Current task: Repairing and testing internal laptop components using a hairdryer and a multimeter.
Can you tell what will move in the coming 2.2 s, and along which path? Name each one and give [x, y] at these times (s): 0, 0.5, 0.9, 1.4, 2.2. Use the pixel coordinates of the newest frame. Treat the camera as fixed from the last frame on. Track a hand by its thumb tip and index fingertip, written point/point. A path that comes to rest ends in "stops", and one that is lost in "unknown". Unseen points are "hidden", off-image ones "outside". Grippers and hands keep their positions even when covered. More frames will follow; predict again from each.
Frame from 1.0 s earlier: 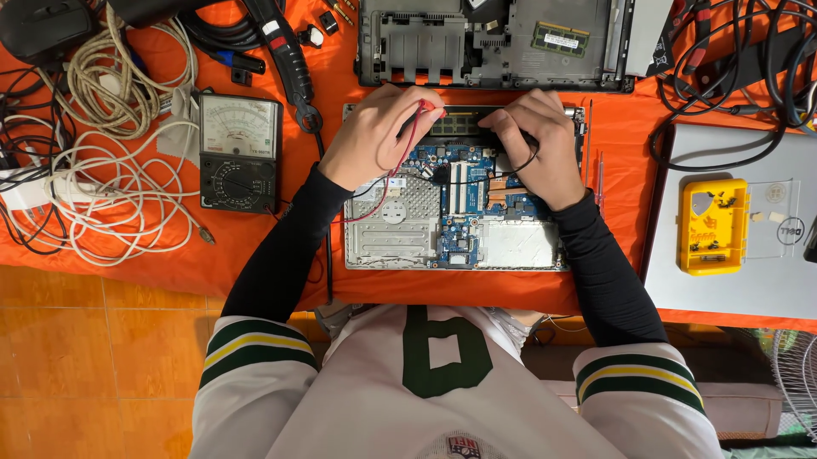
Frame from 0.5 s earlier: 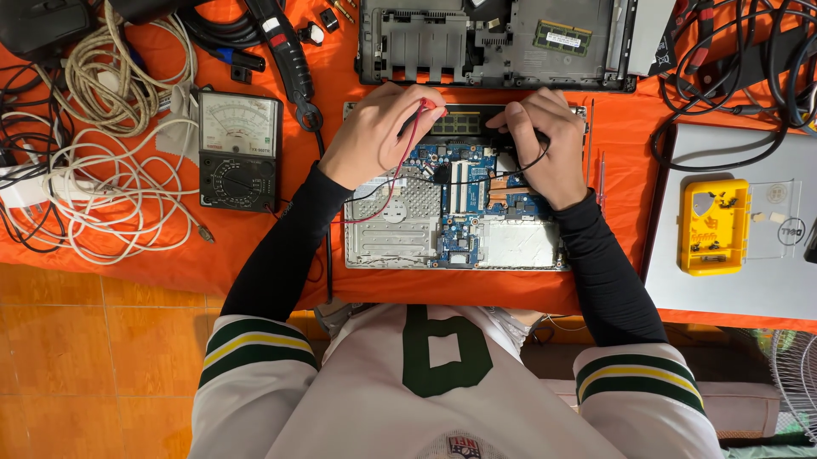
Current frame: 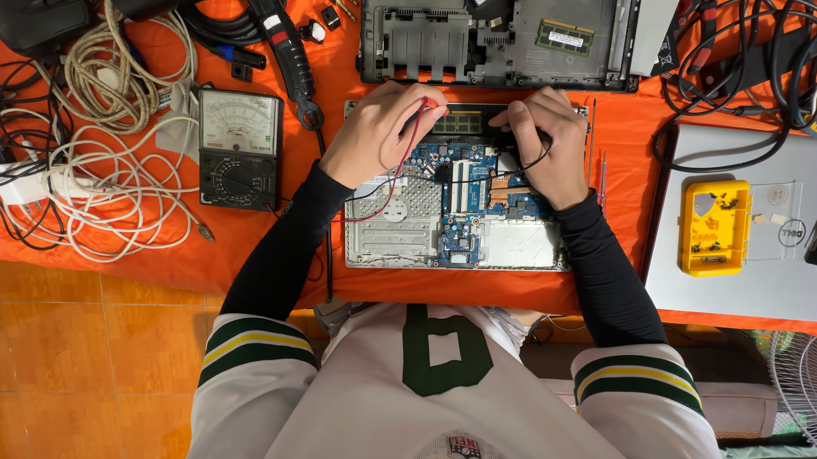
black multimeter probe: [541, 135] [535, 139] [525, 142] [518, 146] [515, 147]
right hand: [516, 103]/[499, 119] [507, 107]/[492, 119] [491, 118]/[483, 124] [481, 127]/[473, 127] [477, 131]/[470, 128]

